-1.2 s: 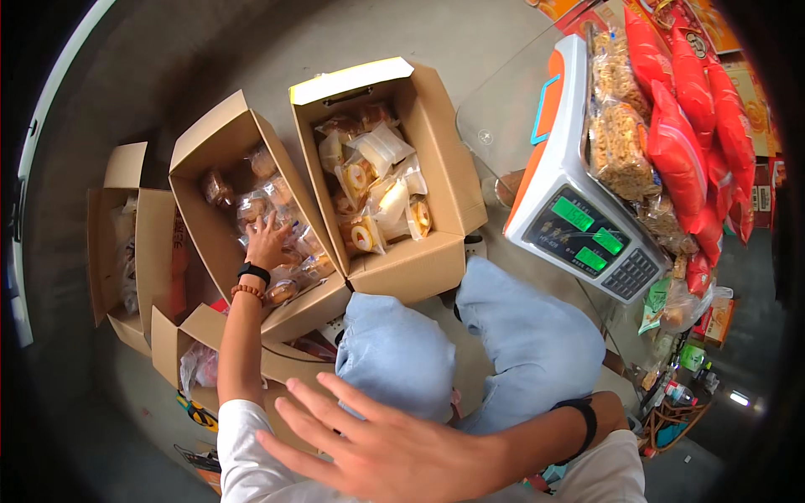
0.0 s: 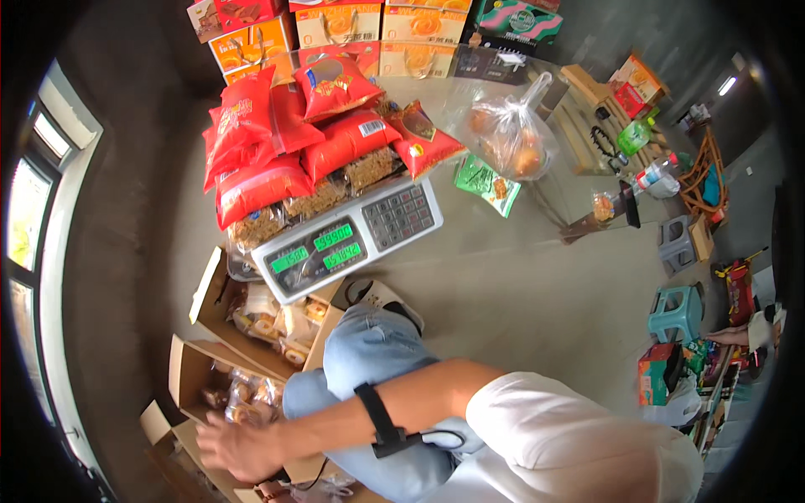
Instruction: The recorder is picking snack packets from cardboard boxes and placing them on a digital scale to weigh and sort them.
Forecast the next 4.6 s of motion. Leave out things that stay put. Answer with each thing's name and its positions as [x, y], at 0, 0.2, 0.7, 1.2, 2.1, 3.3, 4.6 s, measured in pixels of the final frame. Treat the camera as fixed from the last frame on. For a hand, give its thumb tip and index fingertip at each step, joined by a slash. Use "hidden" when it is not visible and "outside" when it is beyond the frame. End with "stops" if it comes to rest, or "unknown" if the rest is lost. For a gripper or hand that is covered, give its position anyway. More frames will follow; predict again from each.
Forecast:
wrapped pastry with blue stripe: hidden hidden [315, 396] [268, 62] [288, 72] stops
round golden bun in clear wrapper: hidden [208, 458] [285, 430] [261, 377] [270, 370] [271, 28] [367, 68]
left hand: [249, 421]/[228, 415] [216, 455]/[191, 445] [250, 443]/[253, 390] [231, 388]/[243, 360] [244, 386]/[249, 351] [284, 371]/[310, 363] [298, 379]/[317, 374]
right hand: [241, 477]/[216, 460] [197, 454]/[178, 427] [327, 439]/[276, 372] [242, 45]/[285, 36] [240, 369]/[194, 345] [274, 52]/[261, 18] [370, 80]/[363, 54]

